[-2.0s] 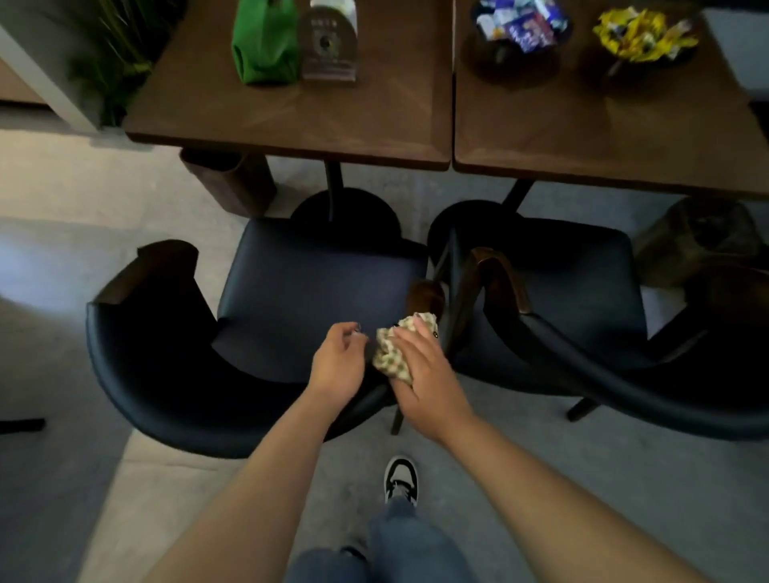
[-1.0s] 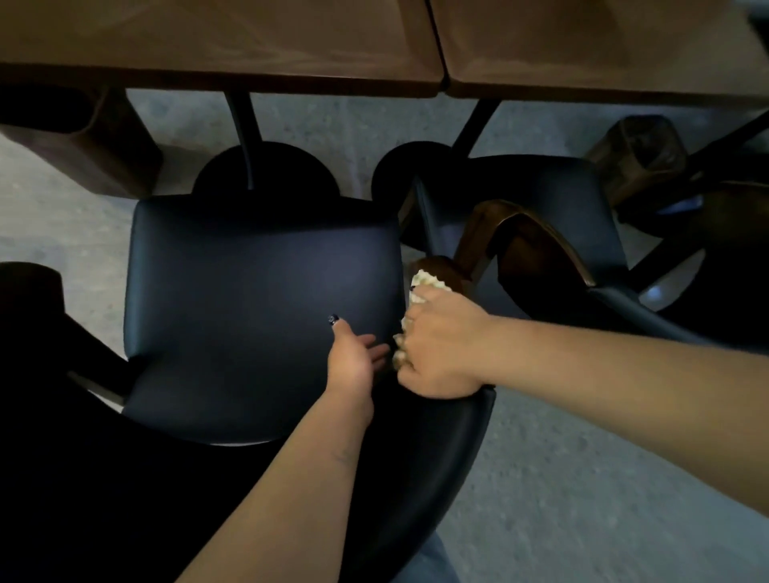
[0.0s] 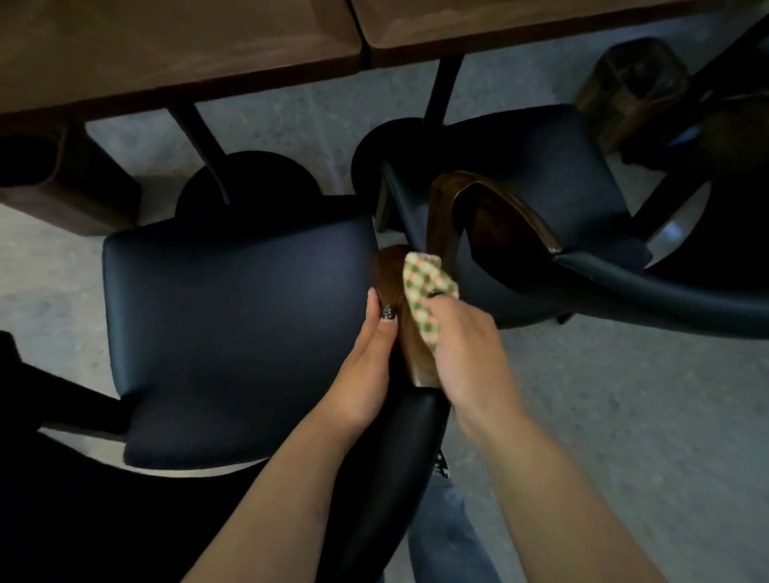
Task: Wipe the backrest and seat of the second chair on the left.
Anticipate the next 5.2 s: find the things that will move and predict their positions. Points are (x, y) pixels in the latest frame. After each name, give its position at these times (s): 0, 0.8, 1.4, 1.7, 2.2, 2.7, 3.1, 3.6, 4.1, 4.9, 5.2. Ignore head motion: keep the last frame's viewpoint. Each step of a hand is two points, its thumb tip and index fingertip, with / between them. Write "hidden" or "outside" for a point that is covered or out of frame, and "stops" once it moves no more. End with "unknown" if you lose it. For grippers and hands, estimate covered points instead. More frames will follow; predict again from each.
green checkered cloth: (425, 288) (436, 305) (395, 342) (391, 369) (325, 545) outside outside outside outside (10, 357) outside
black padded chair with wooden arms: (228, 385) (241, 398) (201, 436) (220, 425) (222, 415) (241, 402) (241, 402) (241, 402) (241, 402) (169, 381) (108, 407)
left hand: (397, 306)/(378, 278) (400, 308)/(408, 294) (306, 497)/(323, 503) outside/(121, 569) outside/(22, 535) outside outside outside outside outside outside
right hand: (443, 294)/(412, 310) (437, 316)/(424, 331) (395, 382)/(396, 372) (395, 391)/(392, 366) outside/(314, 529) outside outside outside outside outside outside

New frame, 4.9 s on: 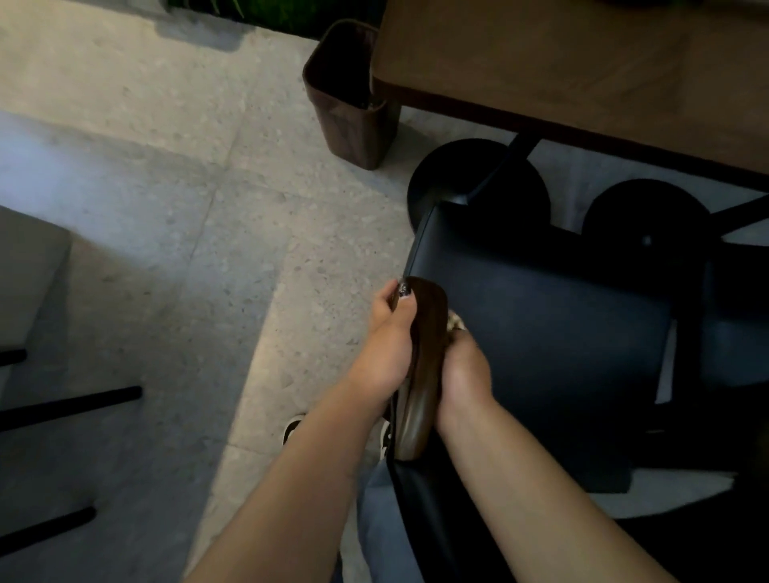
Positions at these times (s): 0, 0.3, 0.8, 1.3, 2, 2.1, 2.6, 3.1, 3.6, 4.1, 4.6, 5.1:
green checkered cloth: (455, 322) (416, 290) (438, 344) (396, 342) (452, 300) (432, 277) (409, 275) (380, 342) (375, 387) (372, 463) hidden (489, 550)
black padded chair with wooden arms: (565, 415) (549, 427) (549, 427) (549, 427) (551, 430) (551, 426) (563, 405) (563, 405) (563, 405) (563, 405) (606, 437) (611, 474)
left hand: (409, 294)/(404, 280) (348, 287)/(398, 290) (330, 294)/(381, 299) (290, 308)/(344, 316) (398, 315)/(415, 309) (391, 315)/(418, 317) (295, 343)/(344, 337) (242, 326)/(286, 331) (302, 335)/(344, 348) (332, 371)/(355, 361) (440, 479)/(430, 445) (483, 423)/(412, 398)
right hand: (437, 324)/(414, 325) (416, 302)/(404, 279) (427, 369)/(409, 387) (379, 397)/(387, 369) (434, 312)/(421, 308) (419, 295)/(419, 270) (378, 323)/(385, 289) (362, 372)/(366, 341) (390, 386)/(407, 374) (389, 461)/(395, 441) unknown

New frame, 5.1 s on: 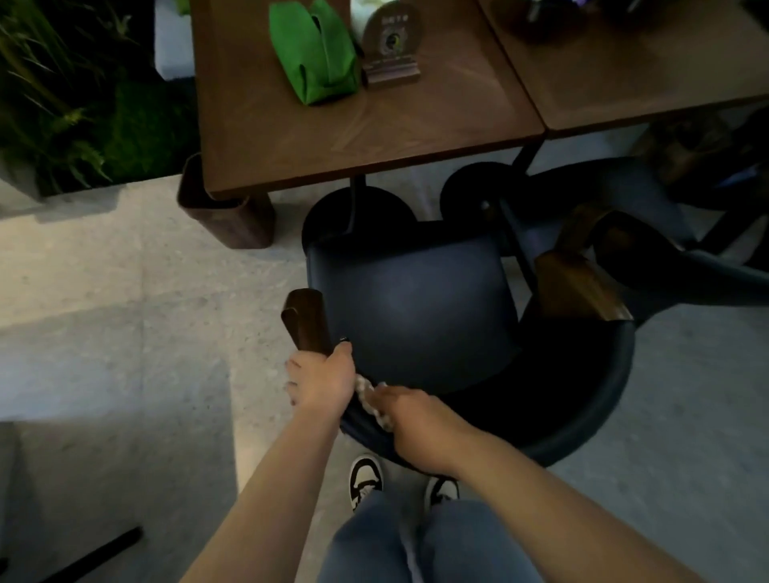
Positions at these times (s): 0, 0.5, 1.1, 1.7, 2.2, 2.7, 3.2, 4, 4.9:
green checkered cloth: (373, 400) (574, 296) (591, 266) (537, 272) (507, 301) (512, 276) (519, 260) (515, 377) (525, 430)
black padded chair with wooden arms: (457, 343) (449, 351) (450, 341) (409, 355) (381, 367) (396, 350) (414, 354) (392, 408) (444, 509)
left hand: (342, 338)/(311, 354) (476, 308)/(425, 304) (552, 307)/(529, 329) (502, 320)/(484, 355) (463, 352)/(459, 386) (478, 326)/(462, 362) (489, 362)/(482, 359) (434, 452)/(417, 477) (480, 474)/(436, 463)
right hand: (400, 422)/(364, 391) (584, 306)/(555, 309) (566, 294)/(583, 254) (514, 306)/(539, 251) (484, 334)/(512, 279) (492, 302)/(515, 251) (519, 280)/(506, 238) (486, 400)/(486, 406) (533, 439)/(539, 423)

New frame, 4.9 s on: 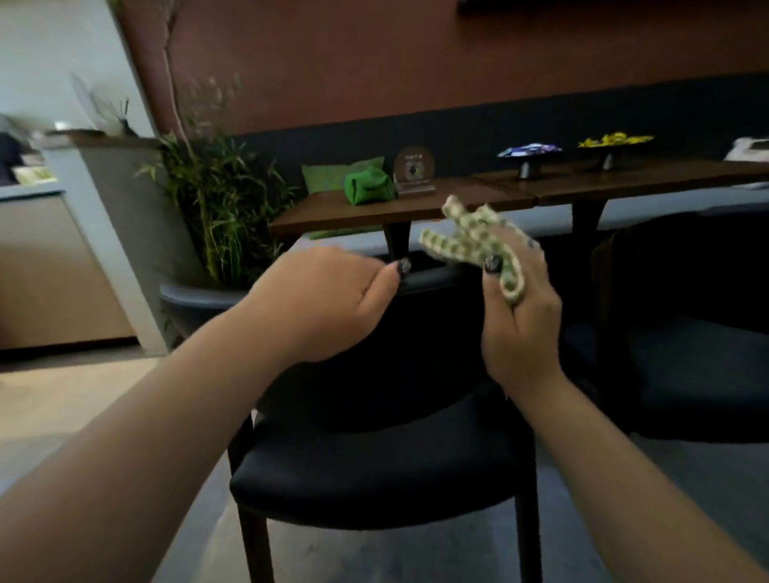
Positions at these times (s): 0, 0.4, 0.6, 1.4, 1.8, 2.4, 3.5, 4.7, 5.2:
green checkered cloth: (477, 244) (511, 264) (508, 254) (544, 277) (552, 281) (514, 354) (484, 314) (419, 401) (387, 329)
black padded chair with wooden arms: (379, 403) (401, 402) (405, 398) (396, 384) (386, 389) (383, 391) (397, 415) (393, 407) (378, 406)
left hand: (407, 265)/(368, 302) (484, 277)/(439, 290) (492, 297)/(437, 296) (497, 297)/(439, 296) (491, 296)/(438, 291) (492, 298)/(437, 289) (384, 280)/(349, 279) (266, 390)/(308, 387) (274, 403)/(322, 398)
right hand: (494, 263)/(490, 227) (496, 302)/(514, 263) (494, 279)/(519, 240) (528, 296)/(540, 260) (540, 292)/(536, 277) (498, 363)/(516, 336) (454, 338)/(451, 306) (422, 430)/(410, 419) (369, 378)/(344, 366)

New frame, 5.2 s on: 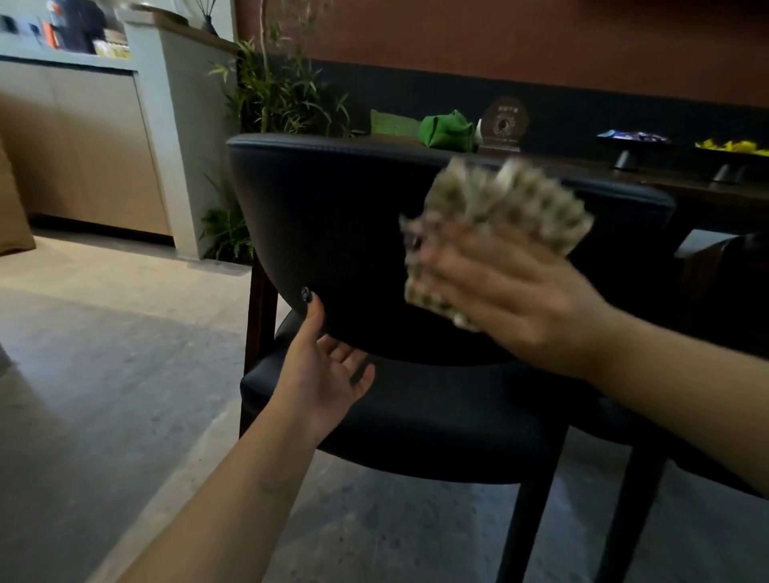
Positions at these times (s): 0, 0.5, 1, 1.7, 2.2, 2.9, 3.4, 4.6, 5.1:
green checkered cloth: (493, 228) (432, 142) (395, 320) (315, 241) (322, 293) (306, 278) (267, 182) (240, 220) (256, 206)
black padded chair with wooden arms: (427, 337) (412, 336) (413, 338) (416, 334) (408, 338) (391, 328) (394, 333) (380, 343) (405, 335)
left hand: (320, 297)/(365, 314) (321, 301)/(361, 315) (277, 314)/(360, 319) (262, 313)/(338, 307) (247, 320)/(328, 307) (236, 321)/(310, 298) (237, 333)/(314, 303) (223, 339)/(310, 304) (236, 338)/(316, 308)
right hand: (452, 281)/(425, 262) (410, 217)/(387, 196) (388, 365)/(371, 348) (313, 293)/(298, 271) (322, 340)/(313, 321) (297, 324)/(306, 317) (252, 239)/(258, 224) (233, 263)/(247, 267) (249, 263)/(269, 265)

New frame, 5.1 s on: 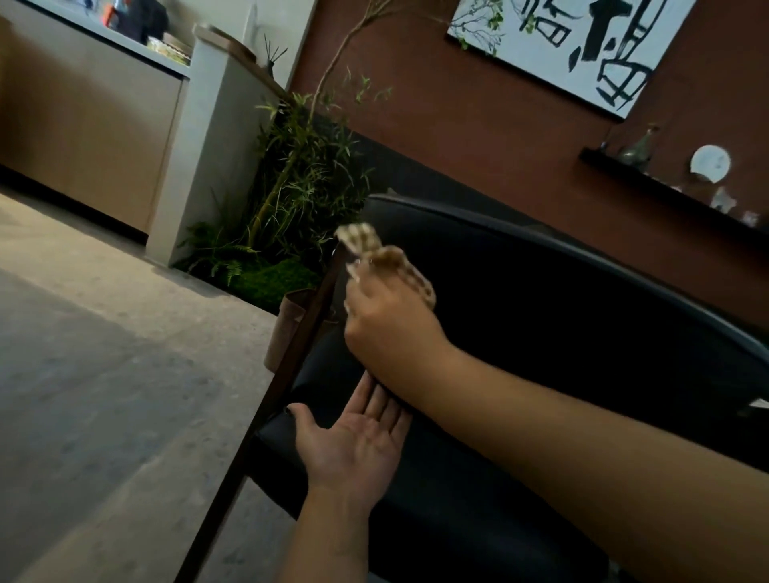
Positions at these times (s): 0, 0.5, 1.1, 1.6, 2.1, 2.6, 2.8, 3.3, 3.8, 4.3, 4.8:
green checkered cloth: (384, 261) (394, 460) (298, 404) (318, 451) (315, 429) (418, 508) (474, 531) (566, 573) outside (340, 440) (275, 417)
black padded chair with wooden arms: (499, 433) (498, 419) (478, 417) (480, 423) (452, 433) (432, 434) stops
left hand: (298, 387)/(384, 375) (241, 390)/(299, 388) (240, 439)/(247, 432) (267, 430)/(262, 433) (263, 438)/(257, 447) (356, 494)/(327, 440) (414, 577)/(402, 505) (427, 562)/(402, 511) (424, 566)/(412, 509) (247, 438)/(252, 409) (192, 432)/(225, 445)
right hand: (362, 314)/(369, 320) (387, 472)/(365, 454) (279, 414)/(272, 385) (304, 461)/(293, 448) (303, 456)/(293, 435) (423, 534)/(394, 510) (477, 551)/(455, 530) outside/(578, 558) outside (354, 473)/(339, 435) (228, 469)/(228, 438)

